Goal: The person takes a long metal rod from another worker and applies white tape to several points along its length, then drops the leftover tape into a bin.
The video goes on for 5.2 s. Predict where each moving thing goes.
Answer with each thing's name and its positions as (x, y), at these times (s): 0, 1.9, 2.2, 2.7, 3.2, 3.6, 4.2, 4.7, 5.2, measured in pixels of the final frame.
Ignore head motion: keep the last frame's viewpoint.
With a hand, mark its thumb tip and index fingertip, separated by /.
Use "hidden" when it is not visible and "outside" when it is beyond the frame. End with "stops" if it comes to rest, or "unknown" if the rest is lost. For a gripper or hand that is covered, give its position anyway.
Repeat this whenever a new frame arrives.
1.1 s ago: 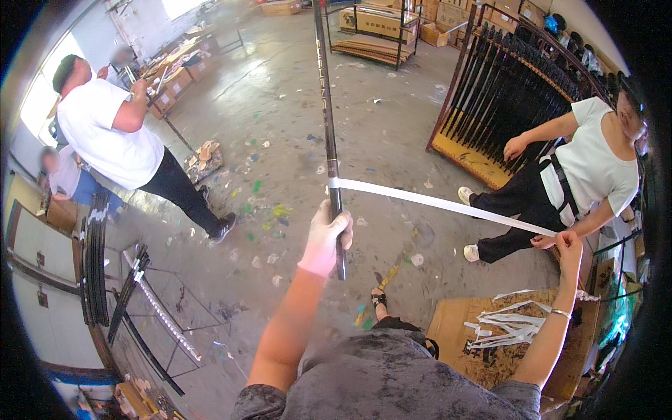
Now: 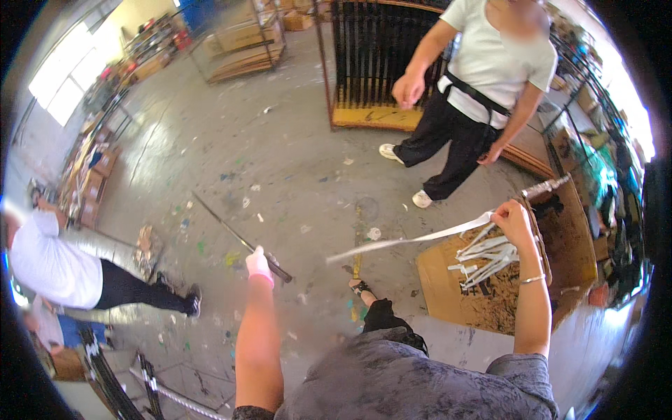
white tape strip: (415, 239) (486, 232) hidden hidden hidden hidden hidden hidden hidden
left hand: (261, 245)/(264, 250) (265, 373)/(268, 373) (297, 391)/(301, 391) (318, 396)/(322, 395) (321, 381)/(324, 379) (322, 383)/(326, 383) (319, 380)/(325, 379) (262, 360)/(258, 361) (123, 289)/(103, 290)
right hand: (496, 218)/(502, 218) (526, 212)/(533, 203) (429, 220)/(430, 210) (396, 277)/(400, 276) (403, 269)/(405, 268) (401, 265)/(402, 264) (397, 269)/(398, 268) (396, 268)/(397, 267) (404, 263)/(406, 265)

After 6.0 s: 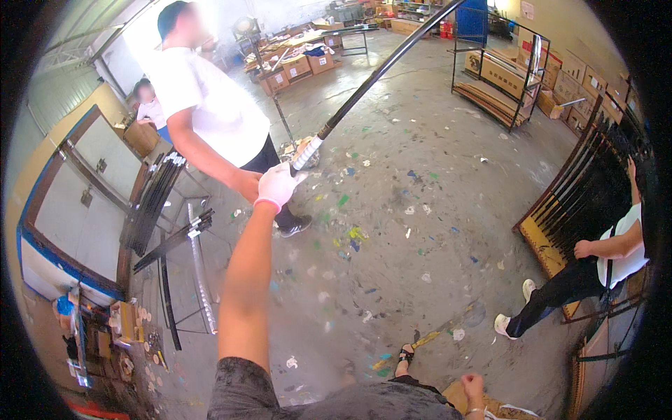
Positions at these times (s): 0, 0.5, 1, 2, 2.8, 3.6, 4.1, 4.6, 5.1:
long black rod: (368, 84) (379, 106) (407, 143) (417, 197) (460, 182) (465, 182) (428, 261) (537, 310) (555, 306)
white tape strip: (307, 153) (369, 175) (386, 226) (497, 256) (518, 282) (522, 301) (515, 401) outside outside
left hand: (308, 176)/(292, 169) (368, 240)/(379, 248) (384, 296)/(390, 304) (383, 349)/(381, 343) (432, 291)/(436, 290) (450, 273)/(448, 272) (437, 268)/(435, 277) (535, 297)/(537, 298) (568, 289)/(571, 293)
right hand: (463, 380)/(465, 382) (438, 270)/(442, 253) (406, 289)/(407, 283) (585, 272)/(583, 275) (597, 344)/(596, 348) (589, 373)/(587, 377) outside outside unknown

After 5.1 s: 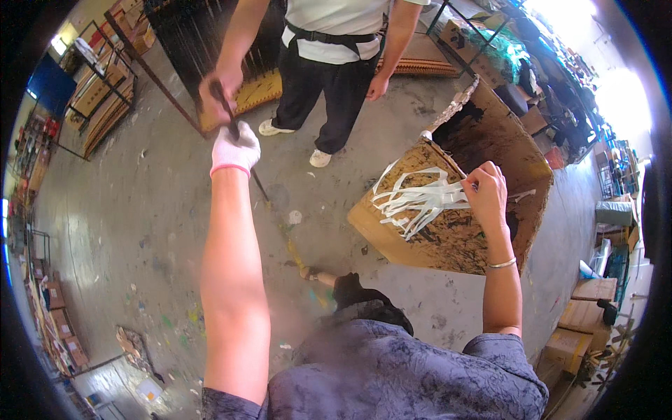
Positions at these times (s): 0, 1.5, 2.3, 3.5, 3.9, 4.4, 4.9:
white tape strip: (428, 190) (410, 143) (494, 177) (425, 196) (427, 200) hidden hidden
left hand: (227, 128)/(232, 124) (256, 353)/(265, 351) (259, 331)/(263, 334) (271, 359)/(274, 360) (278, 365)/(280, 367) (279, 349)/(283, 350) (285, 360)/(292, 360)
right hand: (467, 182)/(474, 182) (454, 107)/(451, 108) (525, 201)/(522, 188) (462, 189)/(461, 183) (466, 184)/(468, 170) (493, 155)/(499, 144) (322, 185)/(311, 175)

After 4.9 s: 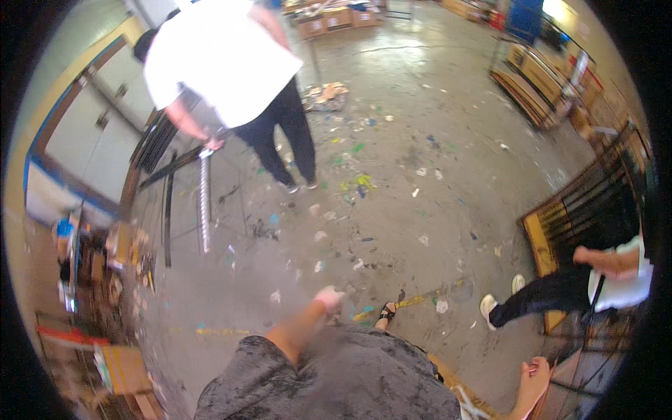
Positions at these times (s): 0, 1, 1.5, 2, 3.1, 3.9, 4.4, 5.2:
left hand: (348, 294)/(340, 296) (310, 307)/(306, 311) (308, 312)/(304, 314) (304, 308)/(301, 311) (306, 297)/(304, 298) (303, 307)/(301, 309) (305, 304)/(303, 308) (303, 301)/(300, 304)
right hand: (524, 369)/(533, 363) (473, 293)/(478, 281) (463, 313)/(469, 304) (434, 355)/(437, 357) (415, 358)/(415, 361) (420, 344)/(419, 346) stops

